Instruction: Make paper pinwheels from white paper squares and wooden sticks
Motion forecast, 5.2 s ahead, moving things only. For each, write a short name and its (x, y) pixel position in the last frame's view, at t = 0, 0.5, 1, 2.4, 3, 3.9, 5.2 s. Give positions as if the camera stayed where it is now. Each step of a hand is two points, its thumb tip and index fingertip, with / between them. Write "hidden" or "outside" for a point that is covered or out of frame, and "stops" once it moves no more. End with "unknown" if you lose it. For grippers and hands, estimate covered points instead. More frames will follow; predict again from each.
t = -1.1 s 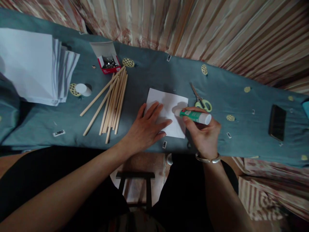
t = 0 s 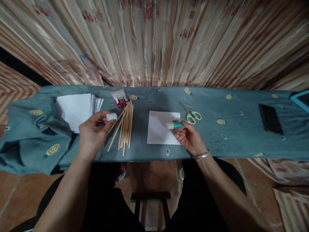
green and white glue stick: (177, 126) (169, 131) (167, 133) (112, 119) stops
white glue stick cap: (112, 117) (149, 132) (155, 134) (103, 129) stops
left hand: (115, 122)/(113, 116) (153, 137)/(148, 129) (155, 140)/(150, 132) (118, 130)/(116, 121) (167, 144)/(167, 140) (164, 149)/(166, 147) (165, 147)/(168, 144)
right hand: (180, 121)/(176, 122) (174, 129)/(171, 127) (170, 131)/(167, 129) (185, 133)/(182, 131) (181, 139)/(176, 135) (175, 141)/(174, 140) (171, 137)/(169, 137)

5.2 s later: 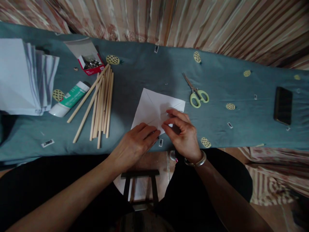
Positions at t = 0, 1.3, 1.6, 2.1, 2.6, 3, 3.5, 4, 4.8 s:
left hand: (156, 138)/(160, 134) (158, 137)/(162, 134) (158, 137)/(162, 134) (158, 137)/(162, 134) (157, 137)/(162, 134) (157, 137)/(161, 133) (151, 134)/(157, 130) (145, 128)/(153, 121) (160, 138)/(159, 134)
right hand: (165, 125)/(163, 126) (166, 125)/(164, 126) (166, 125)/(164, 126) (166, 126)/(158, 120) (165, 126)/(156, 119) (168, 123)/(158, 117) (177, 107)/(175, 97) (180, 110)/(178, 98) (184, 118)/(177, 111)

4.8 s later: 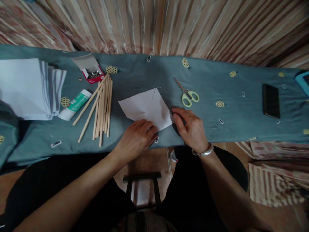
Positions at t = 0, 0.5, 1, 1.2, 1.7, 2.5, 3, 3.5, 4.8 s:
left hand: (156, 136)/(155, 132) (149, 138)/(150, 139) (149, 143)/(154, 138) (150, 143)/(158, 136) (151, 142)/(156, 136) stops
right hand: (176, 115)/(170, 110) (176, 125)/(163, 123) (163, 131)/(162, 131) (162, 129)/(161, 130) (161, 128)/(160, 128) (160, 127)/(159, 128) (159, 127)/(158, 127) (159, 127)/(157, 128) (157, 127)/(149, 123)

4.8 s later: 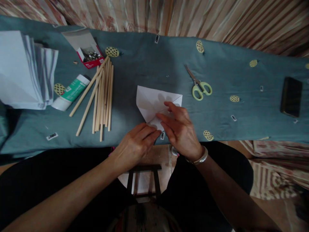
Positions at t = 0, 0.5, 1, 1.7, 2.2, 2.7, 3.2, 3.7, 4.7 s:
left hand: (156, 139)/(161, 133) (156, 139)/(161, 133) (156, 137)/(161, 133) (139, 121)/(147, 119) (139, 117)/(145, 116) (150, 127)/(157, 122) (158, 136)/(160, 131) (157, 134)/(158, 133) (155, 135)/(156, 134)
right hand: (164, 122)/(154, 116) (164, 125)/(154, 118) (176, 102)/(168, 90) (180, 104)/(182, 93) (179, 110)/(181, 100) (180, 113)/(182, 106) (186, 112)/(187, 114) (184, 111)/(184, 124) (180, 129)/(170, 123)

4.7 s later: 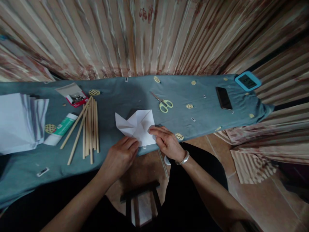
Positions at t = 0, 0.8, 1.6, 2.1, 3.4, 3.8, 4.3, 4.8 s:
right hand: (155, 137)/(147, 135) (149, 141)/(148, 141) (142, 136)/(142, 137) (142, 134)/(141, 136) (141, 133)/(141, 134) stops

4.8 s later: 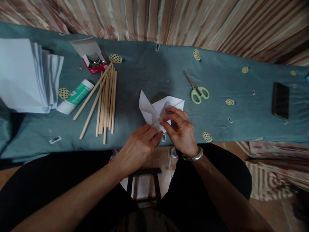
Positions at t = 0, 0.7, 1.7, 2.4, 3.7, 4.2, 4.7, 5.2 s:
white paper square (pinwheel): (160, 116) (160, 116) (160, 114) (160, 114) (157, 110) stops
right hand: (163, 121)/(162, 121) (164, 123)/(158, 120) (162, 127)/(153, 120) (180, 112)/(172, 101) (184, 120)/(182, 110) (189, 120)/(177, 115) (183, 121)/(172, 109) (171, 125)/(167, 120)

